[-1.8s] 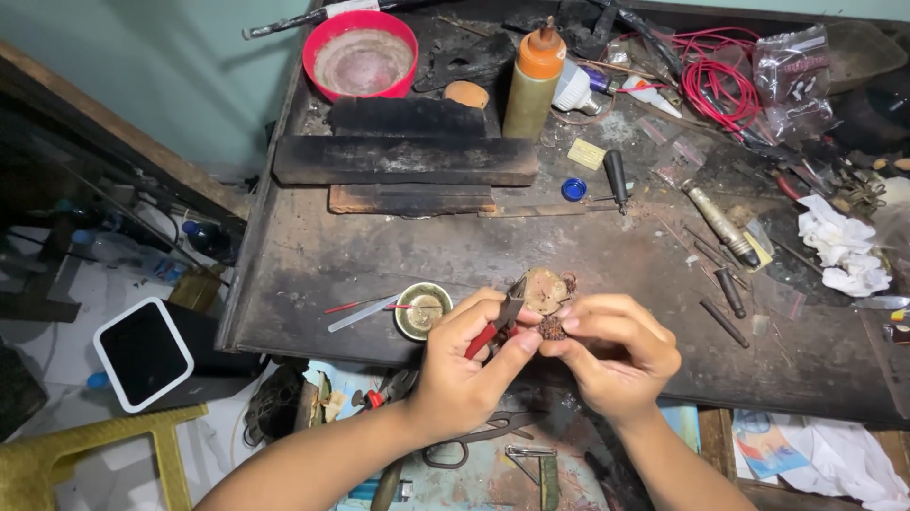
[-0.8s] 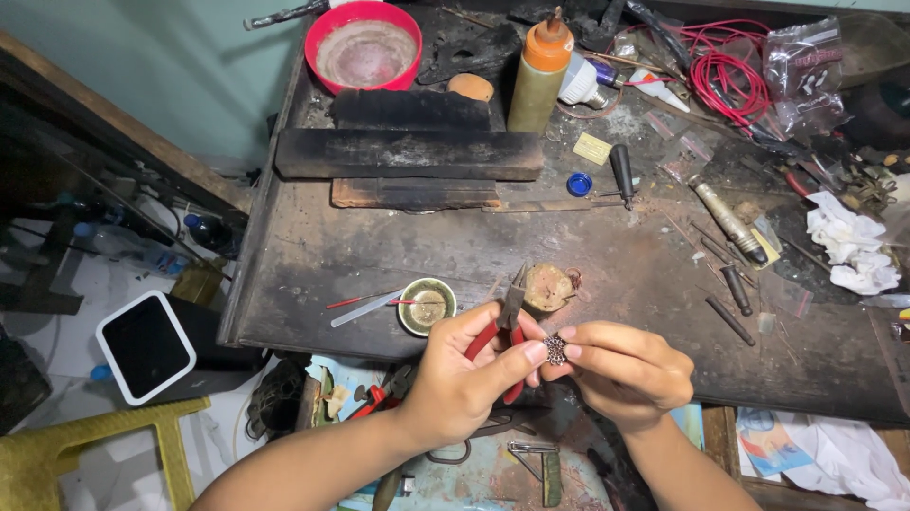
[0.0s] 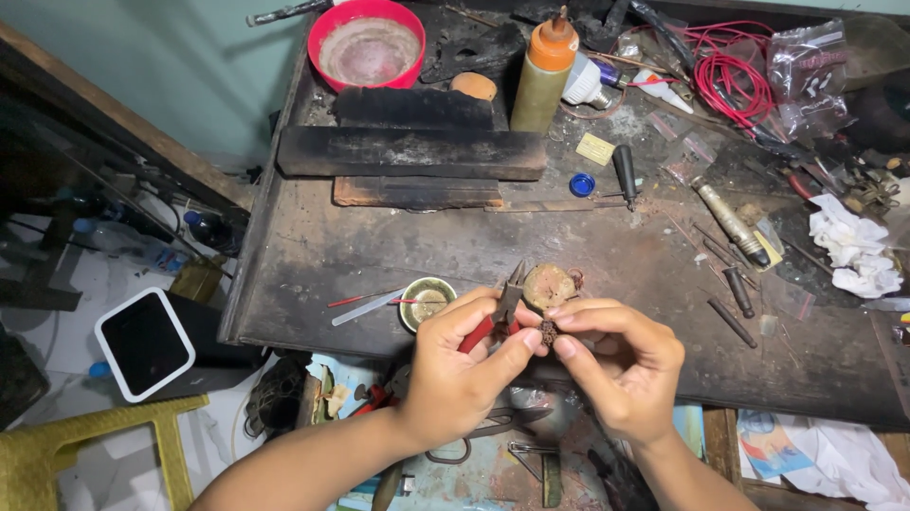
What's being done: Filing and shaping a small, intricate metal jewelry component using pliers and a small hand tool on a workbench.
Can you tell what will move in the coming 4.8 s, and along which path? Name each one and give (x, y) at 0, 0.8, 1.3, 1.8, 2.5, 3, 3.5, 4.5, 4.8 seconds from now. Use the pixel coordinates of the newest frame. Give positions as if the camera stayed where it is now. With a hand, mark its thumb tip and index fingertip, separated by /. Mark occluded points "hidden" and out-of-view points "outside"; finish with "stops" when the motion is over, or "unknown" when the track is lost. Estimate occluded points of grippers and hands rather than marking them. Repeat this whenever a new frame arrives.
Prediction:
small red-handled pliers: (500, 317) (506, 314) (506, 314) (506, 308) (505, 316) (502, 330) (502, 350) stops
small copper filigree jewelry piece: (547, 331) (550, 329) (550, 328) (550, 325) (555, 331) (555, 337) (556, 343) stops
left hand: (533, 332)/(541, 340) (539, 333)/(540, 324) (540, 334)/(542, 330) (538, 329)/(537, 342) (542, 340)/(544, 320) (549, 351)/(539, 334) (554, 363)/(539, 340) (549, 367)/(540, 351) (550, 363)/(539, 340)
right hand: (560, 339)/(561, 328) (561, 333)/(564, 338) (561, 332)/(565, 338) (561, 329)/(561, 326) (568, 339)/(577, 330) (571, 342)/(573, 336) (573, 348)/(571, 343) stops

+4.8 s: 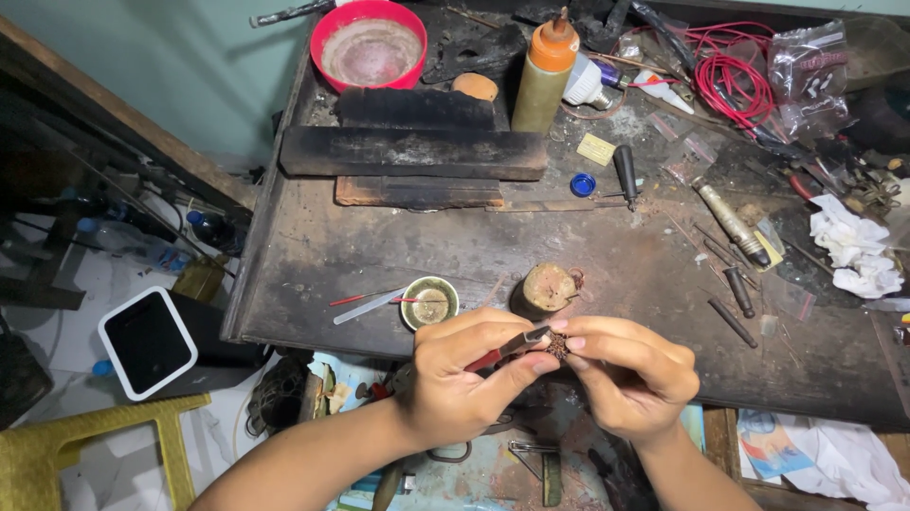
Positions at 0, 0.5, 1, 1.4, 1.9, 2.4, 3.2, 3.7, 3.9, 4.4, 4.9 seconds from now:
small red-handled pliers: (506, 351) (506, 351) (505, 351) (504, 354) (507, 340) (505, 324) stops
left hand: (551, 361)/(540, 338) (551, 361)/(540, 341) (551, 358)/(540, 341) (550, 365)/(538, 342) (551, 353)/(547, 335) (543, 343)/(540, 328) stops

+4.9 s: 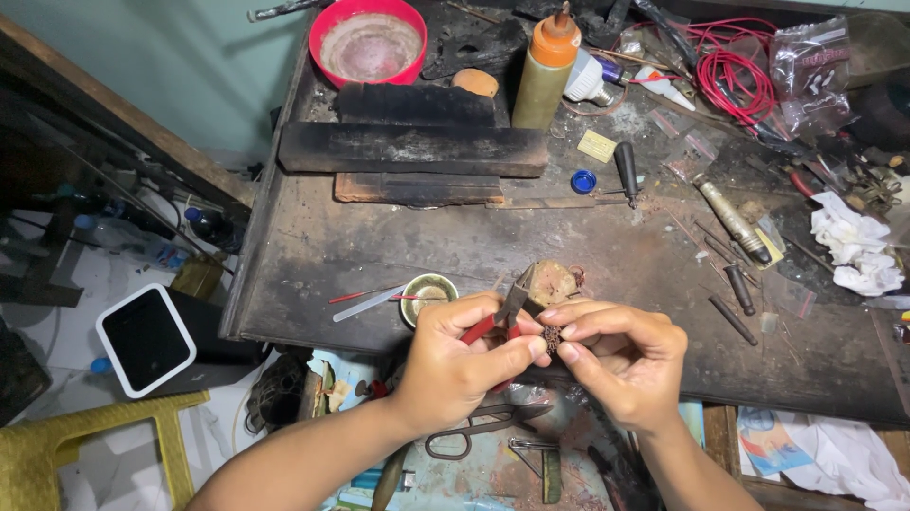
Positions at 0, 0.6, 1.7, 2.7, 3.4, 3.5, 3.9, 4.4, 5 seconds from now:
small red-handled pliers: (502, 318) (505, 309) (511, 327) (512, 334) (513, 337) (513, 336) (513, 335) (506, 311) (498, 316)
left hand: (545, 341)/(539, 347) (539, 332)/(537, 332) (551, 344)/(544, 329) (548, 346)/(548, 335) (549, 346)/(550, 335) (548, 345)/(552, 335) (547, 345)/(551, 334) (544, 338)/(535, 325) (545, 342)/(526, 330)
right hand: (562, 346)/(566, 336) (572, 330)/(567, 324) (573, 341)/(578, 336) (575, 348)/(589, 355) (576, 350)/(589, 358) (574, 350)/(587, 358) (575, 349)/(591, 357) (569, 335)/(569, 326) (559, 348)/(567, 330)

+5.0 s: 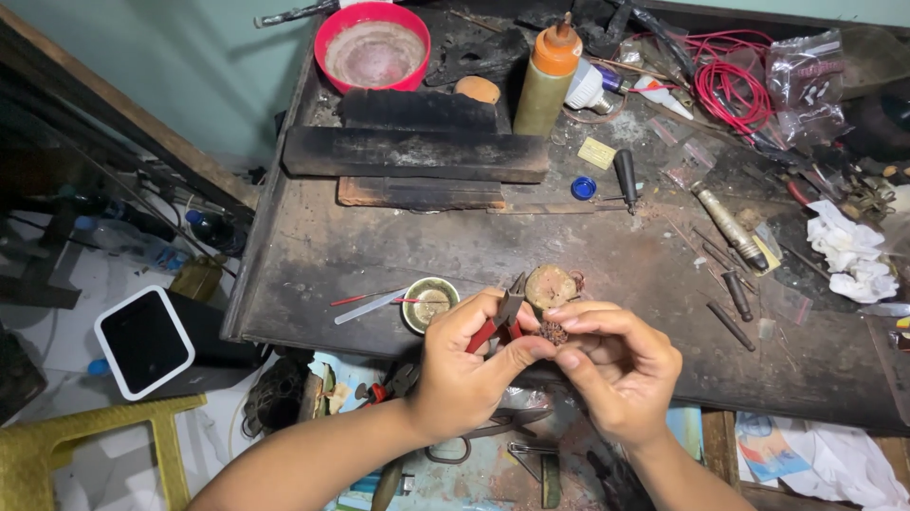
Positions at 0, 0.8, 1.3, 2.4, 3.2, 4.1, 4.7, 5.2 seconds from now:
left hand: (548, 344)/(529, 333) (550, 343)/(536, 335) (550, 342)/(537, 333) (539, 339)/(549, 314) (545, 342)/(538, 359) (545, 341)/(540, 358) (536, 325)/(535, 329) (536, 318)/(532, 336)
right hand: (562, 350)/(569, 333) (572, 344)/(578, 328) (574, 348)/(578, 335) (556, 349)/(572, 338) (566, 340)/(579, 350) (565, 340)/(582, 355) (564, 330)/(571, 313) (557, 333)/(556, 311)

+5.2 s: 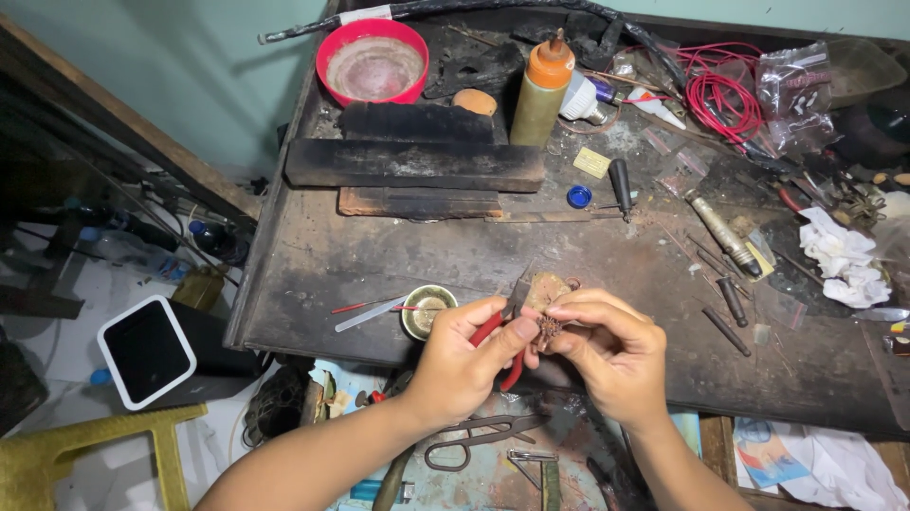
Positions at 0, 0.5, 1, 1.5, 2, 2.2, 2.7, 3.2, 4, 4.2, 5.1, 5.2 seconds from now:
small red-handled pliers: (508, 315) hidden hidden hidden (518, 463) stops
small copper filigree jewelry piece: (549, 328) (589, 295) (600, 265) hidden hidden hidden hidden (625, 273) stops
small copper filigree jewelry piece: (573, 285) (573, 285) (573, 285) (576, 284) (609, 273) (612, 282) (608, 293) (609, 302) (634, 269) (625, 277) (627, 294) (630, 295)
dark metal loop-handled shears: (491, 430) (491, 430) (491, 430) (491, 430) (491, 430) (491, 430) (491, 430) (491, 430) (491, 430) (491, 430) (482, 423) (494, 404)
left hand: (532, 323)/(528, 341) (571, 488)/(565, 471) (549, 480)/(543, 461) (509, 470)/(514, 454) (498, 329)/(499, 332) (469, 343)/(497, 341) (552, 357)/(559, 356) (556, 371)/(556, 365) (485, 373)/(492, 369) (447, 447)/(452, 426) (419, 450)/(412, 432) (442, 441)/(442, 419)
right hand: (553, 338)/(552, 317) (599, 302)/(600, 282) (597, 273)/(596, 256) (578, 292)/(574, 284) (603, 291)/(616, 261) (598, 287)/(609, 266) (594, 305)/(619, 293) (596, 314)/(619, 295) (627, 275)/(651, 250) (618, 285)/(639, 268) (616, 309)/(638, 289) (619, 307)/(639, 289)

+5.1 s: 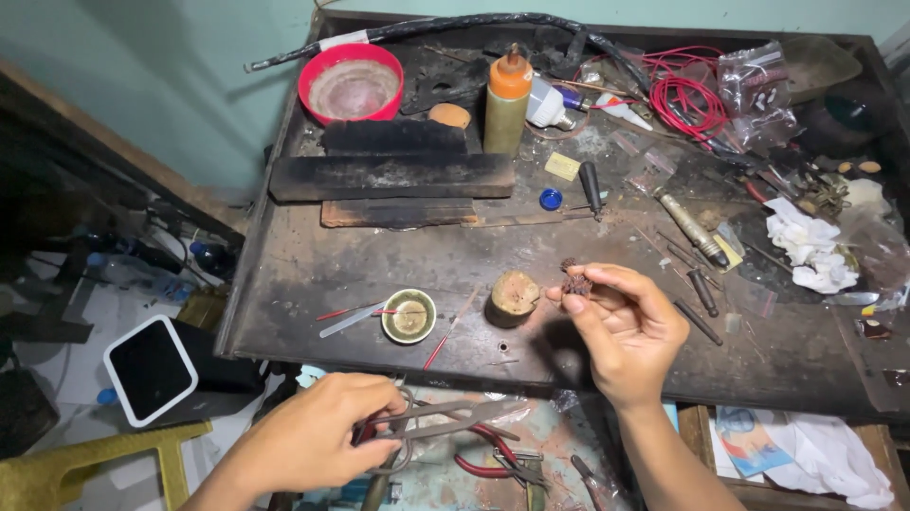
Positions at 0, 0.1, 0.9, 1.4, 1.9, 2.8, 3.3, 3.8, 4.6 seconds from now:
small copper filigree jewelry piece: (576, 285) (578, 286) (562, 294) (552, 295) stops
dark metal loop-handled shears: (455, 417) (464, 398) (489, 367) stops
left hand: (393, 444)/(386, 427) (413, 434)/(413, 412) (479, 409)/(470, 415) (483, 407)/(474, 411) (477, 405)/(469, 411) (475, 404)/(472, 413) (476, 407)/(466, 417) (474, 400)/(466, 413) (471, 404)/(473, 406)
right hand: (571, 301)/(589, 281) (574, 299)/(590, 281) (561, 305)/(577, 289) (552, 306)/(562, 293) (547, 311)/(560, 298) (546, 312)/(557, 306) (549, 310)/(566, 298) (549, 311)/(558, 303) (546, 310)/(563, 293)

